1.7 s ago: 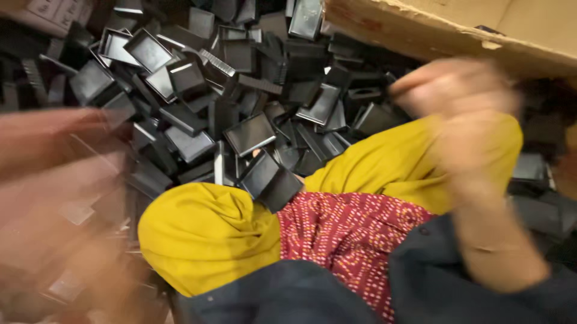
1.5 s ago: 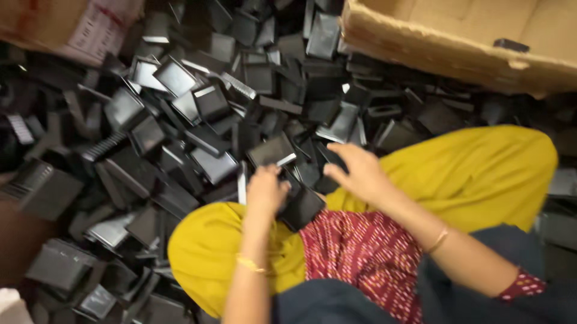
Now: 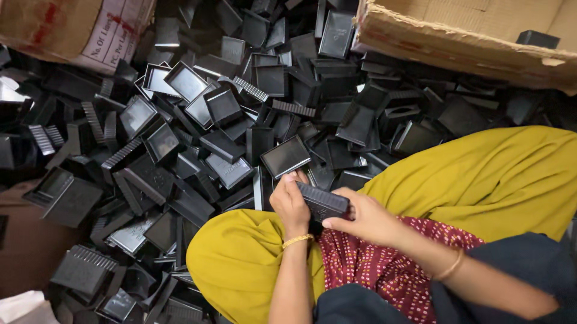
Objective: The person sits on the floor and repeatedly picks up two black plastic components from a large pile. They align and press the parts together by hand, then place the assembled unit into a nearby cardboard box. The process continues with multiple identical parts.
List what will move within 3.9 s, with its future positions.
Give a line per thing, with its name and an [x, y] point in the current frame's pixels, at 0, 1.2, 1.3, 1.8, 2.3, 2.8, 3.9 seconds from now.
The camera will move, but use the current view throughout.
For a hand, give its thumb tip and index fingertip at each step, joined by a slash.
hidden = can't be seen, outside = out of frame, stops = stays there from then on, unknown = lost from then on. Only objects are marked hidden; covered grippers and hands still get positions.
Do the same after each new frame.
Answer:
black plastic case half: [286, 157] [315, 187] [312, 192] [324, 206] [396, 88] hidden hidden
ribbed black plastic case half: hidden [338, 160] [326, 177] [329, 198] [401, 87] hidden hidden
black plastic case half: [318, 211] [318, 211] [318, 211] [318, 211] [318, 211] [317, 194] [318, 193]
left hand: [290, 175]/[304, 182] [282, 171]/[303, 158] [283, 172]/[305, 159] [293, 170]/[307, 170] [308, 181]/[299, 168] [305, 178]/[303, 167] [288, 173]/[305, 156]
right hand: [329, 219]/[329, 208] [345, 176]/[341, 143] [330, 197]/[332, 162] [335, 198]/[323, 193] [426, 126]/[424, 124] [342, 168]/[339, 130] [324, 200]/[319, 167]

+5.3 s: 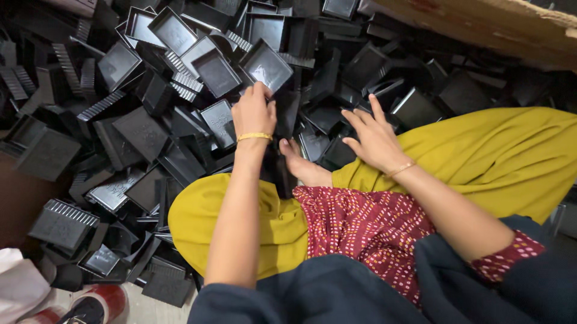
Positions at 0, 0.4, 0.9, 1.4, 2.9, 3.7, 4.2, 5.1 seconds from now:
ribbed black plastic case half: [266, 67] [318, 139] [319, 158] [315, 176] [450, 36] hidden hidden hidden
black plastic case half: hidden [372, 116] [335, 155] [326, 155] [455, 34] hidden hidden hidden
black plastic case half: hidden hidden hidden hidden hidden [314, 176] [316, 176] [325, 171]
left hand: [275, 103]/[265, 95] [294, 146]/[290, 125] [287, 140]/[306, 126] [283, 142]/[305, 126] [273, 129]/[276, 132] [285, 149]/[294, 138] [291, 148]/[315, 142] [308, 155]/[324, 136]
right hand: [346, 144]/[344, 111] [384, 115]/[388, 95] [330, 182]/[334, 137] [324, 176]/[326, 135] [446, 72]/[439, 69] [321, 163]/[318, 136] [319, 172]/[334, 128] [326, 180]/[334, 135]

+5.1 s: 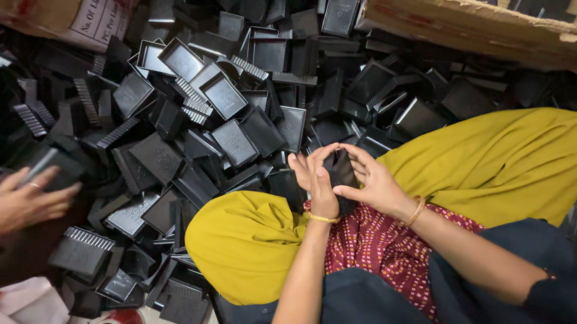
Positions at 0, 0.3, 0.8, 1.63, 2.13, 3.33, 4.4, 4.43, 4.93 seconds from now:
black plastic case half: [336, 183] [333, 183] [337, 189] [426, 84] hidden hidden hidden hidden hidden
black plastic case half: [343, 177] [341, 178] [341, 186] [431, 84] hidden hidden hidden hidden hidden
ribbed black plastic case half: hidden hidden hidden hidden hidden [286, 148] [339, 185] [344, 177] hidden
black plastic case half: hidden hidden hidden hidden hidden [358, 160] [340, 193] [345, 185] hidden
black plastic case half: hidden hidden hidden hidden hidden hidden [301, 135] [301, 135] [307, 146]
left hand: [319, 168]/[334, 148] [314, 174]/[329, 146] [316, 174]/[292, 158] [283, 131]/[280, 131] [384, 246]/[393, 221] [295, 142]/[276, 124] [315, 158]/[312, 164] [318, 153]/[315, 162] [302, 147]/[294, 117]
right hand: [338, 191]/[342, 146] [339, 197]/[340, 146] [332, 188]/[328, 155] [460, 99]/[464, 102] [355, 159]/[351, 139] [356, 168]/[355, 143] [354, 197]/[353, 181] [358, 191]/[358, 176] [383, 147]/[390, 135]

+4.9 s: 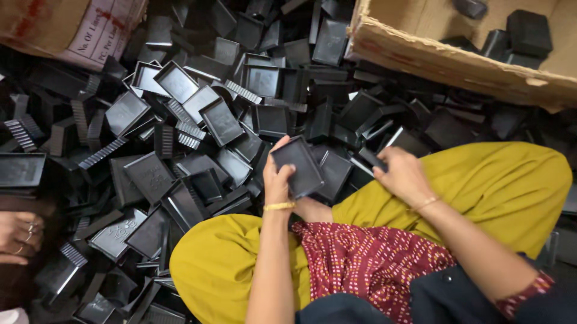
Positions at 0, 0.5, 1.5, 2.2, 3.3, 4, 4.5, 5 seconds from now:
black plastic case half: [298, 167] [315, 183] [343, 135] hidden hidden hidden hidden hidden
black plastic case half: [372, 161] [331, 174] [349, 133] hidden hidden hidden hidden hidden
black plastic case half: hidden hidden hidden [308, 158] [316, 198] hidden hidden hidden
black plastic case half: hidden hidden hidden [353, 148] [321, 191] hidden hidden hidden
black plastic case half: hidden hidden hidden hidden hidden [273, 163] [285, 155] [310, 183]
ribbed black plastic case half: hidden hidden hidden hidden hidden [292, 154] [346, 157] [320, 181]
left hand: [294, 168]/[286, 138] [296, 163]/[314, 147] [293, 159]/[298, 157] [293, 157]/[280, 134] [286, 160]/[299, 170] [256, 160]/[248, 145] [288, 156]/[276, 136] [291, 154]/[309, 143]
right hand: [373, 169]/[380, 157] [324, 194]/[336, 162] [356, 144]/[372, 149] [361, 170]/[355, 129] [327, 210]/[337, 198] [288, 172]/[302, 133] [350, 162]/[352, 140] [323, 192]/[320, 162]

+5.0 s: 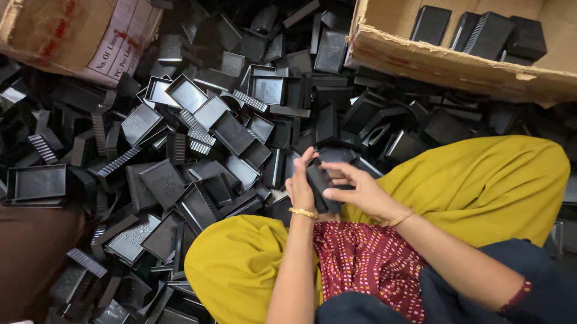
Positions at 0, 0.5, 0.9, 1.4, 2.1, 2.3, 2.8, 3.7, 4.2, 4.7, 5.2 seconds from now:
black plastic case half: [315, 187] [322, 193] [323, 187] [571, 27] hidden hidden hidden hidden hidden hidden hidden
ribbed black plastic case half: [325, 184] [327, 190] [325, 181] [574, 25] hidden hidden hidden hidden hidden hidden hidden
black plastic case half: hidden hidden hidden [286, 160] [311, 175] [317, 170] [320, 177] [512, 32] hidden hidden hidden
ribbed black plastic case half: hidden hidden hidden hidden [321, 162] [325, 165] [324, 173] [515, 29] hidden hidden hidden
ribbed black plastic case half: hidden hidden hidden hidden hidden hidden hidden [264, 98] [263, 147] [296, 232] [296, 232]
left hand: [296, 160]/[313, 149] [301, 162]/[324, 166] [290, 162]/[303, 168] [298, 164]/[287, 166] [285, 156]/[304, 142] [290, 157]/[307, 144] [285, 160]/[302, 143] [309, 123]/[301, 100] [291, 163]/[281, 150] [285, 157]/[285, 152] [328, 178]/[324, 173]
right hand: [328, 195]/[324, 167] [333, 191]/[324, 185] [340, 201]/[344, 183] [421, 94]/[411, 92] [321, 187]/[327, 154] [318, 190]/[324, 154] [324, 197]/[324, 164] [398, 105]/[392, 98] [361, 159]/[357, 142] [357, 169]/[336, 147] [372, 143]/[359, 113]

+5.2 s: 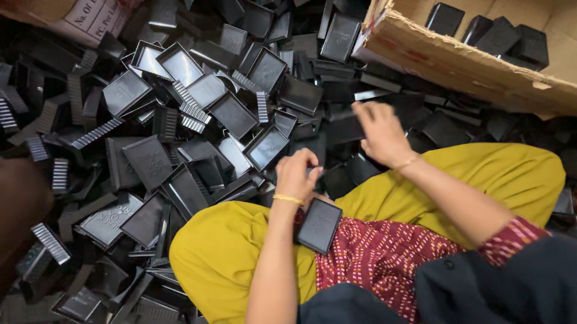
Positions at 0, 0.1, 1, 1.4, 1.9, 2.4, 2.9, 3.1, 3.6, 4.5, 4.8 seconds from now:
ribbed black plastic case half: [318, 225] [318, 225] [318, 225] [318, 225] [302, 179] [296, 169] [308, 172] [307, 166] hidden hidden hidden
ribbed black plastic case half: [311, 162] [326, 145] [313, 174] [325, 147] hidden hidden hidden hidden hidden hidden hidden
black plastic case half: [344, 130] [364, 115] [319, 172] [331, 146] hidden hidden hidden hidden hidden hidden hidden
black plastic case half: hidden hidden hidden hidden hidden [313, 161] [310, 178] [304, 185] hidden hidden hidden
black plastic case half: hidden hidden hidden hidden [267, 147] [267, 147] [267, 147] [267, 147] [267, 144] [282, 157] [293, 157]
left hand: [319, 170]/[315, 164] [316, 160]/[313, 152] [288, 146]/[305, 146] [289, 154]/[295, 161] [279, 162]/[279, 149] [271, 148]/[294, 136] [279, 149]/[300, 153] [261, 151]/[277, 160] [291, 151]/[286, 148] [249, 140]/[267, 131] [261, 136]/[281, 129]
right hand: [365, 137]/[356, 105] [360, 139]/[372, 101] [324, 183]/[320, 177] [347, 162]/[356, 149] [319, 185]/[333, 145] [316, 189]/[326, 163] [320, 196]/[311, 180] [315, 204]/[317, 178] [389, 117]/[377, 120] [438, 86]/[420, 87] [337, 153]/[325, 126]

